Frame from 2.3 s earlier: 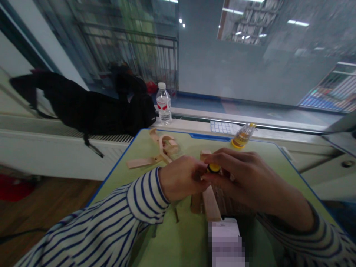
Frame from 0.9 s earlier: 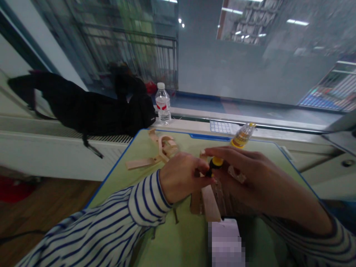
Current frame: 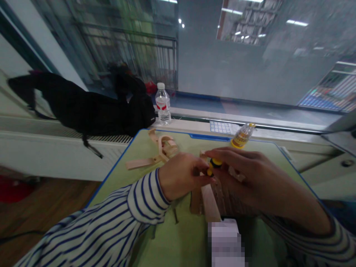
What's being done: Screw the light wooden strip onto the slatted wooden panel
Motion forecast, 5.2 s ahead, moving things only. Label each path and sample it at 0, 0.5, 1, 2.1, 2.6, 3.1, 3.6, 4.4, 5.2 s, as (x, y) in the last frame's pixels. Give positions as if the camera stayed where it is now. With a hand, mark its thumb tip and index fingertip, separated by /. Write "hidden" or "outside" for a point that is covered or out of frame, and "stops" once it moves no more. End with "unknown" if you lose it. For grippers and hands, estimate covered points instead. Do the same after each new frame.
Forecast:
left hand: (214, 179)/(210, 179) (208, 180)/(209, 183) (214, 180)/(208, 180) (212, 179)/(208, 180) (209, 181)/(209, 181) (198, 174)/(196, 176) (202, 161)/(207, 146) (204, 164)/(206, 151) (203, 165)/(206, 152)
right hand: (214, 174)/(204, 159) (207, 172)/(205, 159) (215, 173)/(200, 159) (214, 173)/(202, 164) (208, 170)/(207, 160) (206, 175)/(199, 163) (217, 175)/(199, 158) (218, 172)/(201, 157) (213, 171)/(201, 160)

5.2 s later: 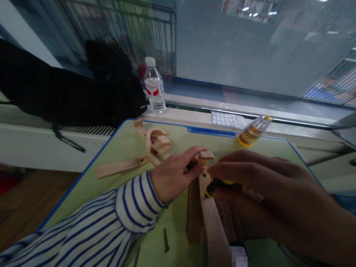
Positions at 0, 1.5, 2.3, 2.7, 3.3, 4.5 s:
yellow and black screwdriver: (219, 185) (222, 184) (221, 183) (223, 191) (222, 188) (220, 197)
right hand: (225, 199)/(206, 179) (221, 200)/(212, 179) (220, 197)/(211, 178) (229, 209)/(206, 182) (221, 191)/(220, 181) (226, 215)/(208, 185)

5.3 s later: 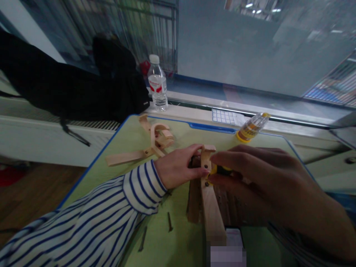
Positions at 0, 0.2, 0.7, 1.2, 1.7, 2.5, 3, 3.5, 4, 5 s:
right hand: (216, 183)/(213, 169) (222, 181)/(207, 156) (229, 182)/(211, 159) (228, 184)/(213, 157) (224, 180)/(216, 164) (224, 186)/(214, 170) (220, 180)/(217, 162) (222, 180)/(214, 163) (220, 182)/(214, 162) (224, 186)/(211, 167)

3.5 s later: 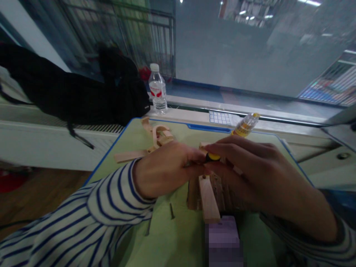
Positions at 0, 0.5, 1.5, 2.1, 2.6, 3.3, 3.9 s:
left hand: (210, 169)/(210, 174) (214, 170)/(210, 168) (216, 170)/(208, 171) (212, 169)/(213, 176) (215, 171)/(206, 174) (218, 173)/(209, 174) (214, 173)/(210, 176)
right hand: (214, 167)/(207, 154) (212, 168)/(207, 154) (215, 172)/(205, 157) (210, 169)/(209, 158) (216, 175)/(204, 155) (212, 173)/(211, 161) (216, 171)/(209, 159)

